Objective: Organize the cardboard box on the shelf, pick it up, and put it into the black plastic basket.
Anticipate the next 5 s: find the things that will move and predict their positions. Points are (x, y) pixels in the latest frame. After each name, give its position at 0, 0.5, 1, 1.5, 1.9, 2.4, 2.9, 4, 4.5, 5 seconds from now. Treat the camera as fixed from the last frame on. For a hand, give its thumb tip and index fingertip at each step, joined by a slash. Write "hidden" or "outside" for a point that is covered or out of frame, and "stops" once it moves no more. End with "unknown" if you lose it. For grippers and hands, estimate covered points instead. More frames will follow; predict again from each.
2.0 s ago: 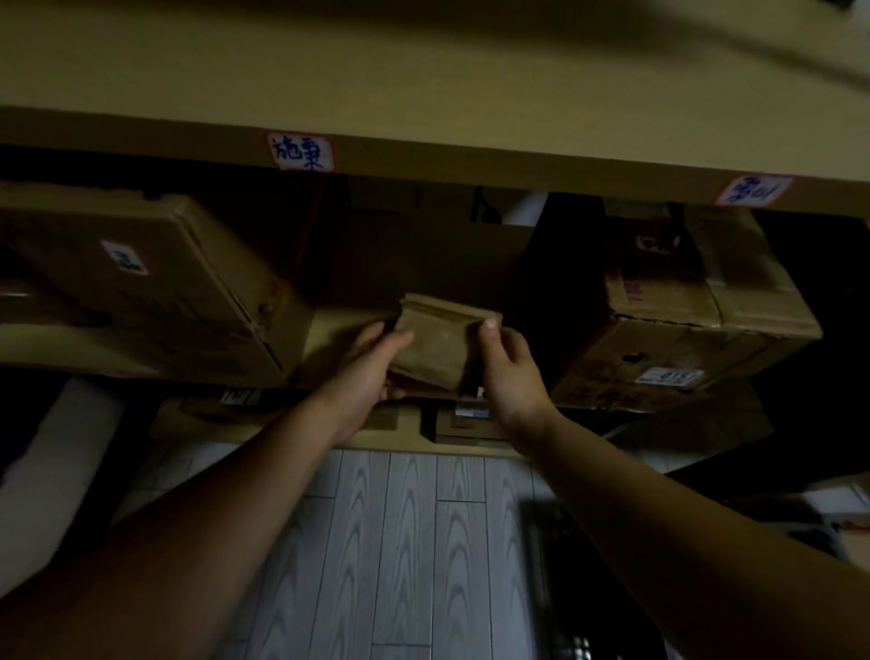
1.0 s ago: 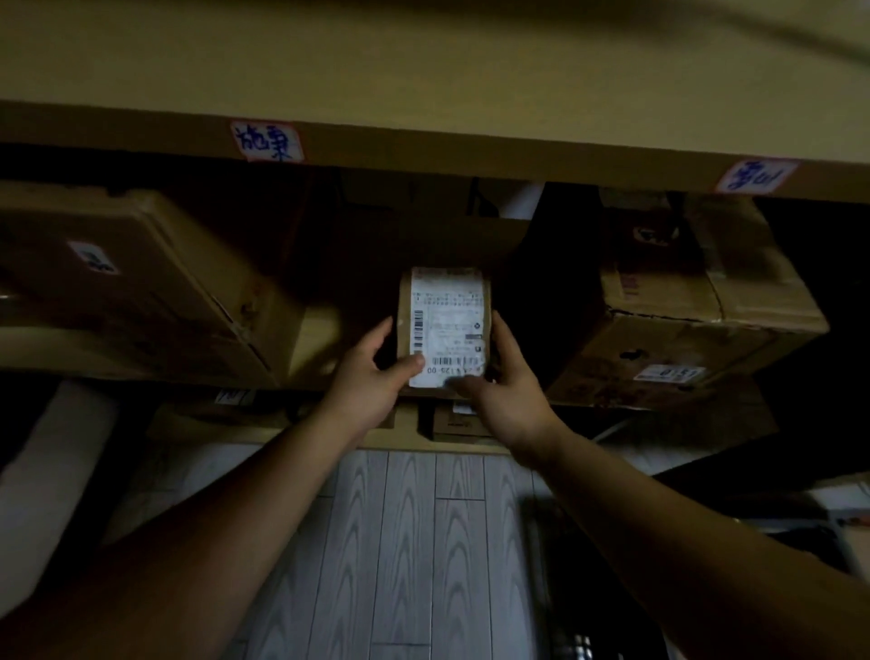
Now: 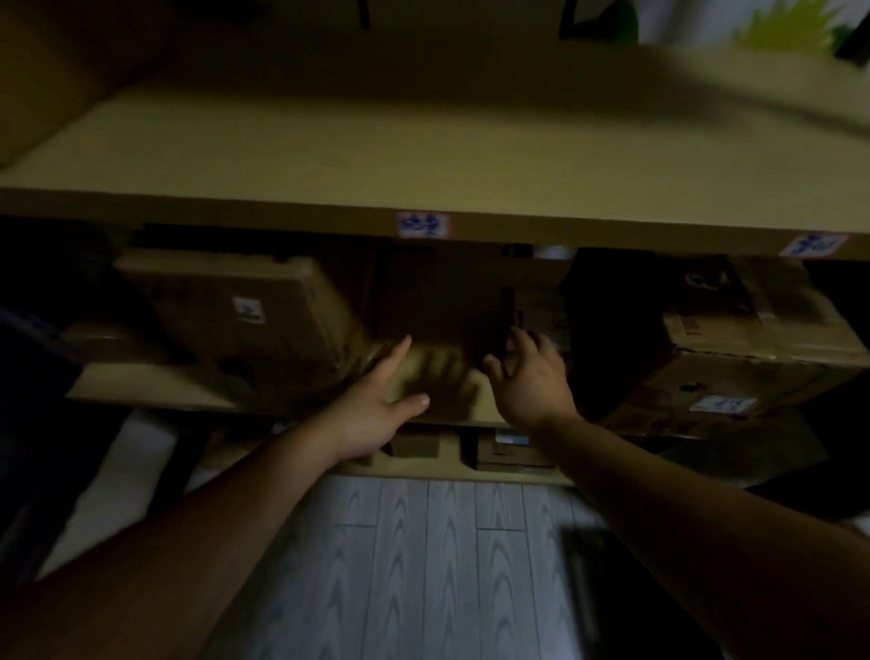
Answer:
large cardboard box with printed Chinese characters: (252, 320) (305, 327) (302, 342) (276, 401) (289, 442) (349, 410) (368, 396) (366, 434) (331, 497) hidden
left hand: (431, 390)/(413, 328) (159, 315)/(133, 261) (128, 316)/(129, 283) (52, 535)/(62, 453) outside/(1, 475) (217, 592)/(210, 472) (222, 549)/(203, 467) (203, 574)/(156, 474) outside unknown
right hand: (486, 352)/(514, 319) (272, 309)/(339, 259) (248, 363)/(321, 285) (198, 607)/(260, 477) outside/(314, 551) (370, 610)/(465, 510) (446, 566)/(507, 488) (420, 582)/(471, 530) outside unknown

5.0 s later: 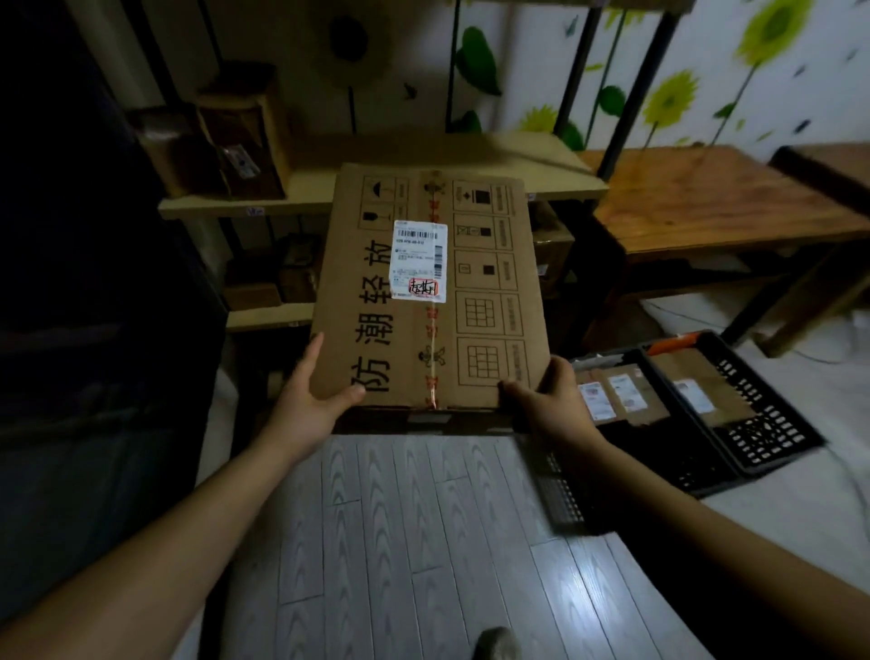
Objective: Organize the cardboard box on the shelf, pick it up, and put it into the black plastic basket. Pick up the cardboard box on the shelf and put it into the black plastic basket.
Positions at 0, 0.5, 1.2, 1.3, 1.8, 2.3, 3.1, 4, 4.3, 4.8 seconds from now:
large cardboard box with printed Chinese characters: (431, 293) (745, 180) outside outside outside outside (822, 373) (747, 378) stops
left hand: (367, 386)/(320, 326) (667, 324)/(604, 226) outside outside outside outside (853, 400)/(806, 386) (770, 413)/(732, 402) (802, 386)/(756, 373) (851, 331)/(786, 300)
right hand: (510, 379)/(532, 352) outside outside outside outside outside outside/(869, 364) (803, 411)/(791, 397) (833, 377)/(817, 372) outside/(846, 286)

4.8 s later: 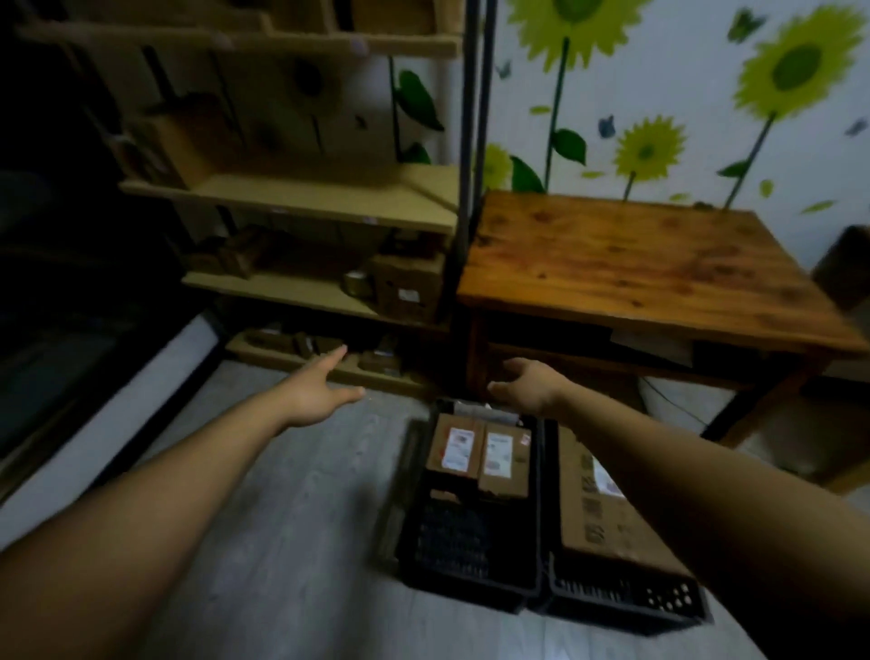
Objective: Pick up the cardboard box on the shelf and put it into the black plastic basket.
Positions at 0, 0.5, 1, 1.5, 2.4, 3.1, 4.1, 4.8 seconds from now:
narrow taped cardboard box with red-stamped label: (245, 250) (245, 250) (245, 250) (245, 250) (241, 246) (245, 261) (9, 123) (128, 140)
left hand: (367, 385)/(345, 339) (182, 248)/(162, 216) (111, 217)/(97, 195) (139, 208)/(143, 198) (225, 248)/(231, 245) (226, 271)/(227, 259) outside (72, 183)/(86, 132)
right hand: (490, 384)/(505, 363) (315, 250)/(328, 244) (214, 221)/(239, 215) (206, 220)/(231, 219) (228, 255)/(233, 258) (235, 273)/(247, 263) outside (64, 189)/(46, 124)

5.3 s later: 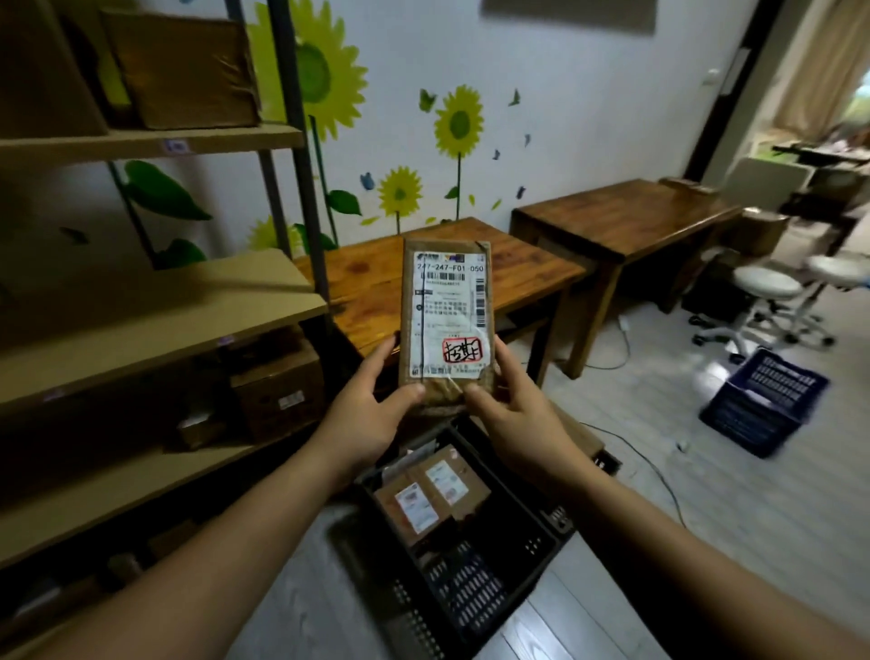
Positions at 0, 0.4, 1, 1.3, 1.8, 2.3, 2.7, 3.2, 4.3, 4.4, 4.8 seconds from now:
narrow taped cardboard box with red-stamped label: (447, 324) (466, 286) (514, 355) (501, 423) (484, 514) (484, 549) (477, 543) (482, 543) (519, 521) hidden hidden
left hand: (420, 377)/(392, 324) (445, 329)/(432, 292) (486, 377)/(481, 350) (493, 445)/(468, 415) (476, 550)/(456, 512) (478, 581)/(460, 549) (474, 576)/(457, 548) (483, 568)/(459, 540) (175, 583)/(78, 547) (46, 638)/outside outside
right hand: (466, 385)/(477, 332) (484, 311)/(510, 282) (529, 375)/(502, 326) (529, 441)/(500, 397) (506, 521)/(482, 491) (502, 556)/(481, 531) (492, 549)/(477, 524) (499, 557)/(486, 530) (321, 469)/(296, 421) (261, 486)/(239, 434) (10, 553)/outside

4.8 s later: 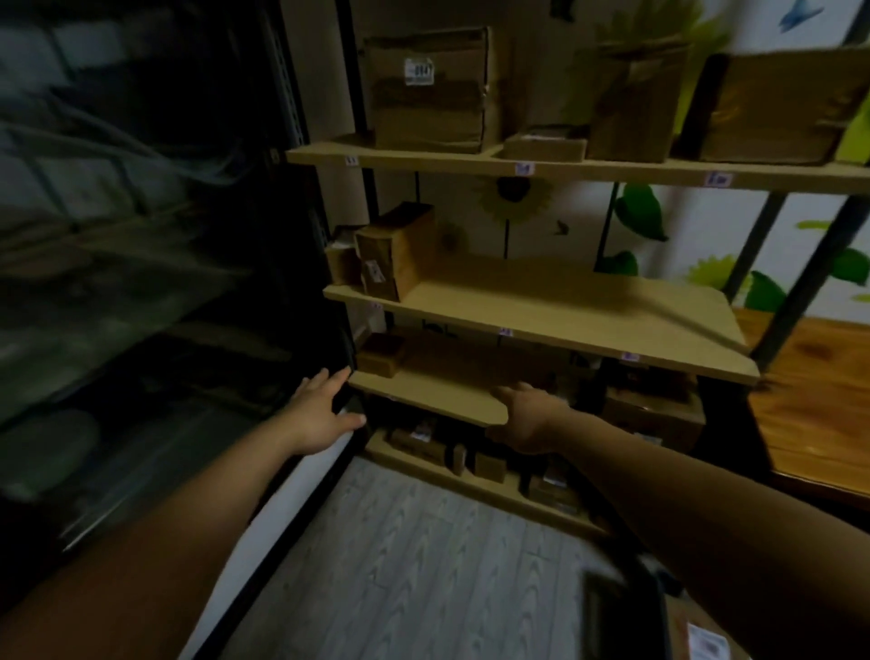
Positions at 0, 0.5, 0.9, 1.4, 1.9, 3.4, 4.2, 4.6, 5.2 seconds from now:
flat square cardboard box with label and red sticker: (382, 354) (382, 354) (382, 354) (382, 354) (385, 359) (427, 375) (406, 358) (356, 319) (297, 232)
left hand: (364, 413)/(345, 361) (342, 347)/(330, 317) (337, 338)/(337, 315) (359, 355)/(358, 341) (368, 371)/(369, 357) (409, 360)/(413, 359) (384, 366)/(380, 355) (324, 330)/(330, 318) (224, 262)/(264, 231)
right hand: (484, 428)/(490, 383) (425, 359)/(437, 339) (393, 352)/(411, 340) (377, 363)/(392, 349) (377, 380)/(388, 362) (438, 370)/(443, 370) (413, 367)/(416, 364) (362, 334)/(378, 318) (317, 273)/(331, 233)

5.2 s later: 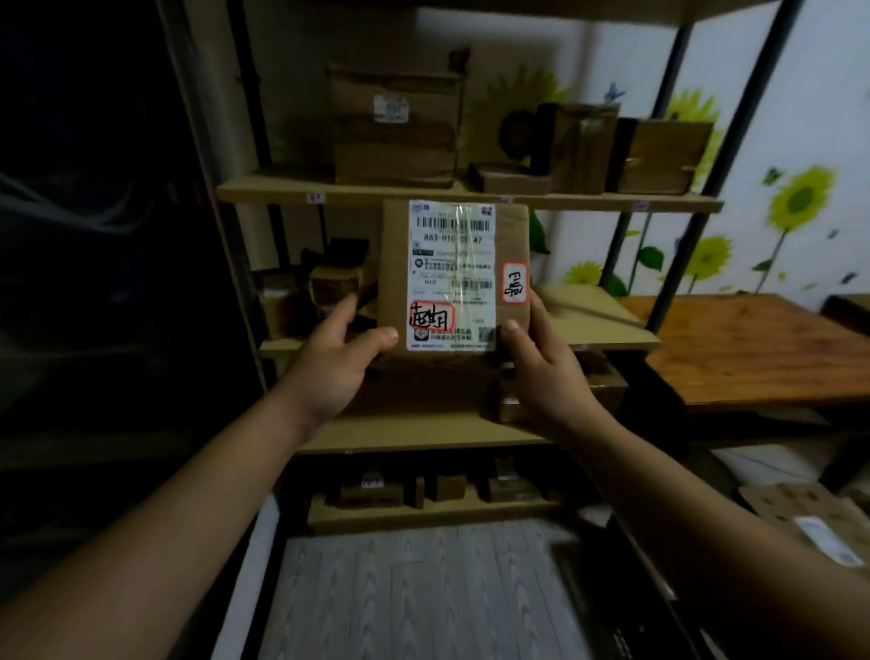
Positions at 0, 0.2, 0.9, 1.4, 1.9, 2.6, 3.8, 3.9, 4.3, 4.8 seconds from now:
flat square cardboard box with label and red sticker: (454, 278) (622, 297) outside outside (866, 467) (800, 640) (764, 640) stops
left hand: (405, 322)/(372, 282) (570, 344)/(522, 300) outside/(840, 367) (855, 358)/(847, 345) (845, 458)/(794, 439) (798, 657)/(759, 632) (761, 624)/(716, 586) (756, 607)/(709, 569) (711, 536)/(662, 496) (625, 461)/(592, 436)
right hand: (502, 316)/(503, 274) (681, 344)/(677, 296) outside outside outside (825, 653)/(809, 618) (803, 622)/(783, 593) (801, 600)/(779, 572) (775, 535)/(753, 514) (672, 475)/(661, 464)

